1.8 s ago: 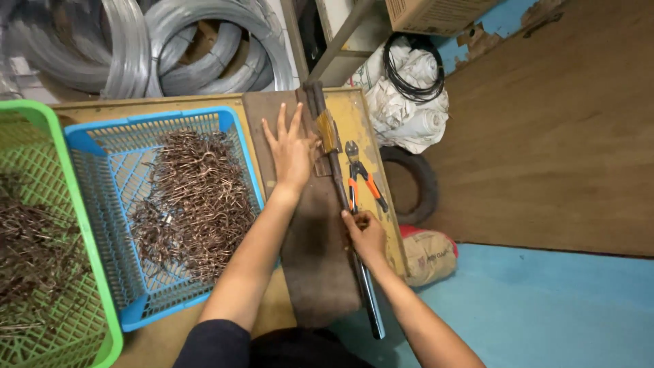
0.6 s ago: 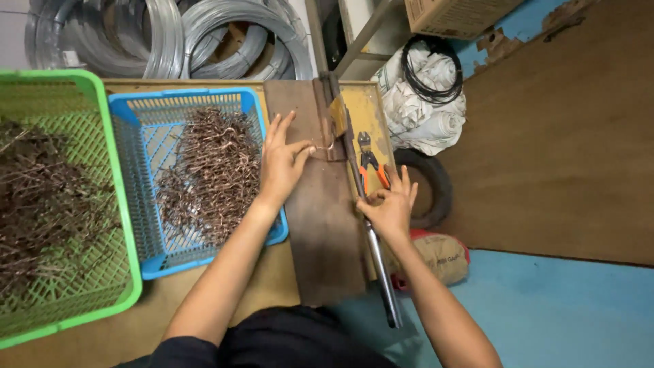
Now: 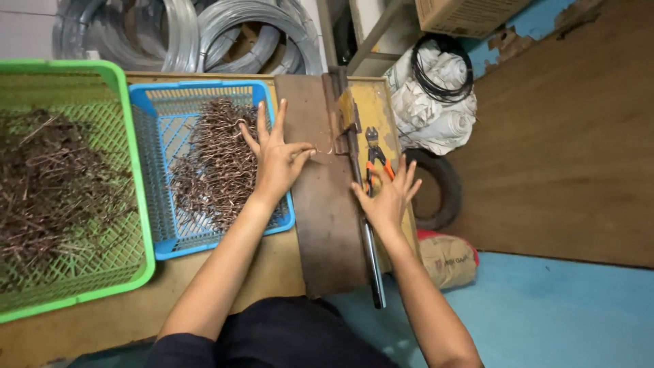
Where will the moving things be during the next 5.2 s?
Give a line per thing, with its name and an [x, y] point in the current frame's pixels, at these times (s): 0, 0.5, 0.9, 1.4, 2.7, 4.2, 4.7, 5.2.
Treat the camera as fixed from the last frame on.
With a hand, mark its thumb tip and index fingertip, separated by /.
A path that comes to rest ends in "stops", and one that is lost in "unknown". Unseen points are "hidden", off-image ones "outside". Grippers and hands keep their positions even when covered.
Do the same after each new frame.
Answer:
bent copper wire piece: [322, 152] [233, 193] hidden hidden hidden hidden hidden hidden
bent copper wire piece: hidden hidden hidden hidden [22, 232] [248, 136] [315, 130] [323, 125]
left hand: [315, 151]/[313, 148] [225, 196]/[221, 190] [180, 186]/[176, 185] [76, 225]/[76, 225] [12, 258]/[23, 247] [228, 148]/[229, 143] [302, 133]/[303, 130] [315, 129]/[313, 127]
right hand: [354, 189]/[371, 176] [242, 195]/[240, 189] [211, 181]/[199, 175] [108, 200]/[103, 194] [27, 213]/[24, 210] [269, 131]/[268, 133] [357, 192]/[370, 192] [361, 212]/[368, 211]

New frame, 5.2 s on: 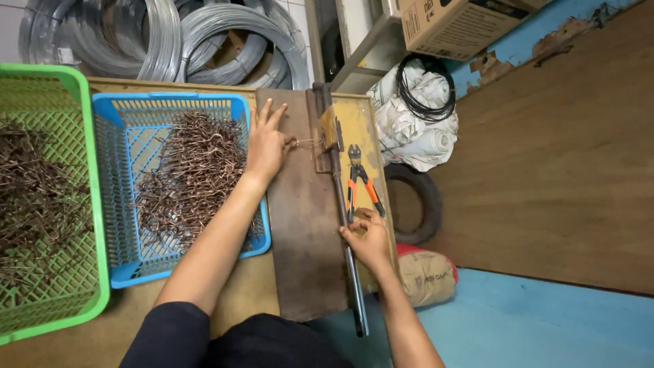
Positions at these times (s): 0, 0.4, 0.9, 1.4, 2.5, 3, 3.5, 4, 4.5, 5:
long metal press lever: [343, 213] [357, 212] [351, 216] [347, 216] [351, 217] [345, 210] [343, 206] [343, 206] [344, 210] [344, 212]
bent copper wire piece: [305, 142] [315, 142] [323, 142] [323, 143] [327, 143] [324, 140] [322, 133] [323, 136] stops
left hand: [296, 145]/[294, 144] [309, 148]/[307, 142] [323, 144]/[323, 140] [321, 144]/[323, 145] [327, 145]/[324, 142] [323, 137]/[323, 133] [320, 132]/[325, 96] [322, 136]/[316, 95] [327, 134]/[316, 94] [320, 147]/[322, 141]
right hand: [341, 232]/[348, 231] [358, 226]/[364, 224] [350, 228]/[357, 226] [345, 230]/[352, 228] [352, 195]/[338, 235] [346, 196]/[332, 234] [344, 197]/[331, 232] [344, 197]/[332, 234] [345, 199]/[333, 231] [340, 215]/[351, 218]

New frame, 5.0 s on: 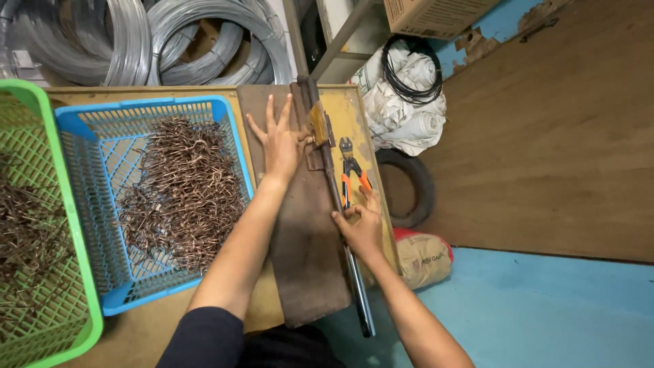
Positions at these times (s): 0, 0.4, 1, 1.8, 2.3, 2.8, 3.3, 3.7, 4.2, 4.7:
long metal press lever: [339, 211] [358, 204] [360, 201] [338, 209] stops
bent copper wire piece: [311, 139] [312, 147] [312, 162] [277, 198] [230, 265] [201, 261] hidden hidden hidden hidden
left hand: [309, 145]/[310, 139] [314, 148]/[313, 148] [313, 167]/[310, 162] [266, 201]/[265, 198] [218, 270]/[217, 265] [185, 267]/[187, 260] [163, 275]/[164, 268] outside outside outside
right hand: [335, 216]/[346, 217] [352, 202]/[362, 203] [355, 205]/[364, 204] [329, 211]/[340, 200] [244, 274]/[242, 264] [215, 262]/[214, 252] [216, 251]/[221, 242] [64, 282]/[55, 276] outside outside

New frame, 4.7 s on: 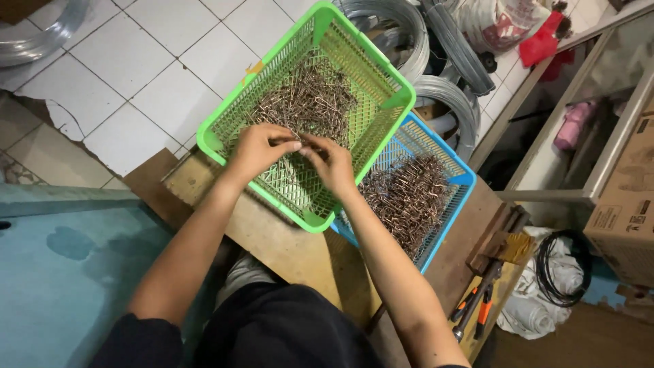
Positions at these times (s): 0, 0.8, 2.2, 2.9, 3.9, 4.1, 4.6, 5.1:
long metal press lever: [469, 310] [469, 310] [468, 313] [509, 329] [491, 321] [489, 319] [479, 315] [486, 320]
bent copper wire piece: [300, 141] [357, 162] [502, 243] [496, 242] [501, 249] [499, 249] [506, 252] [507, 252]
left hand: [299, 146]/[294, 138] [346, 160]/[352, 154] [494, 237]/[497, 233] [485, 237]/[490, 222] [501, 253]/[504, 246] [497, 253]/[500, 249] [507, 254]/[506, 254] [511, 251]/[505, 253]
right hand: [300, 151]/[302, 134] [365, 161]/[364, 162] [463, 319]/[466, 327] [501, 338]/[505, 340] [479, 329]/[484, 332] [475, 328]/[480, 331] [476, 318]/[465, 307] [496, 309]/[455, 321]

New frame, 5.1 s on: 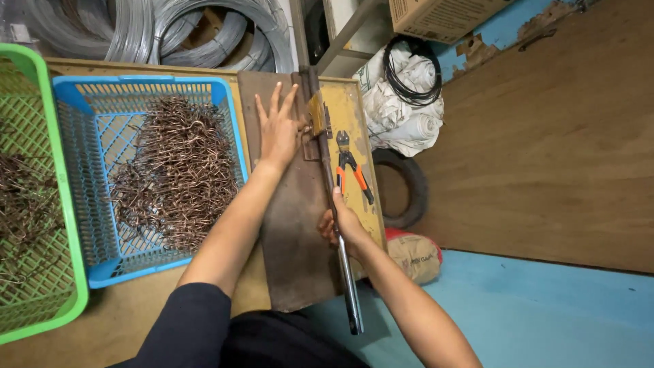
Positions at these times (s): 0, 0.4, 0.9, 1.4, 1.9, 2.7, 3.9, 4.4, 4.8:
long metal press lever: [334, 205] [332, 204] [328, 199] [327, 193] [327, 197] [344, 195] [328, 203] stops
bent copper wire piece: [309, 129] [309, 127] [305, 126] [307, 124] [307, 126] [308, 137] [227, 218] [195, 209] hidden
left hand: [310, 125]/[308, 131] [309, 129]/[309, 128] [303, 123]/[307, 123] [303, 124]/[307, 125] [306, 124]/[310, 123] [310, 139]/[310, 135] [222, 220]/[220, 218] [181, 211]/[179, 209] [173, 210]/[171, 205]
right hand: [337, 188]/[319, 226] [332, 188]/[321, 227] [330, 188]/[320, 224] [326, 186]/[317, 224] [326, 189]/[316, 225] [340, 197]/[350, 198] [255, 230]/[261, 201] [208, 211]/[212, 196] [209, 204]/[211, 194]

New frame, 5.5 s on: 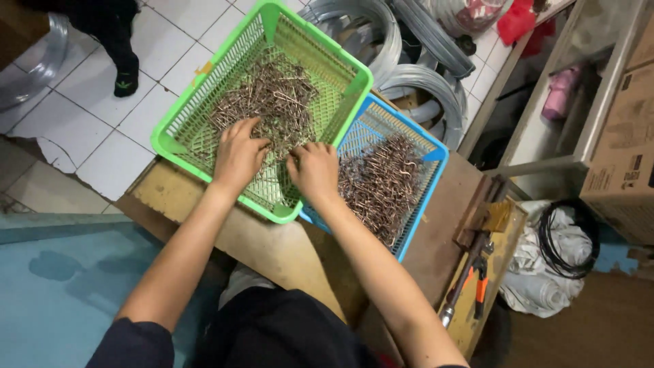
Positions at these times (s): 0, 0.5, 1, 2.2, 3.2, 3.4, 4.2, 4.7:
long metal press lever: [458, 287] [458, 287] [458, 287] [458, 287] [493, 300] [502, 299] [492, 303] [480, 299]
bent copper wire piece: hidden hidden [313, 145] [470, 225] [468, 215] [473, 212] stops
left hand: [265, 152]/[269, 145] [265, 146]/[273, 139] [299, 143]/[298, 132] [461, 221]/[463, 218] [460, 212]/[464, 209] [469, 209]/[478, 178] [472, 219]/[478, 191] [467, 217]/[469, 214]
right hand: [286, 160]/[292, 156] [283, 152]/[296, 152] [326, 145]/[327, 147] [482, 251]/[493, 253] [493, 305]/[493, 317] [503, 303]/[502, 313] [491, 305]/[492, 312] [479, 305]/[480, 309]

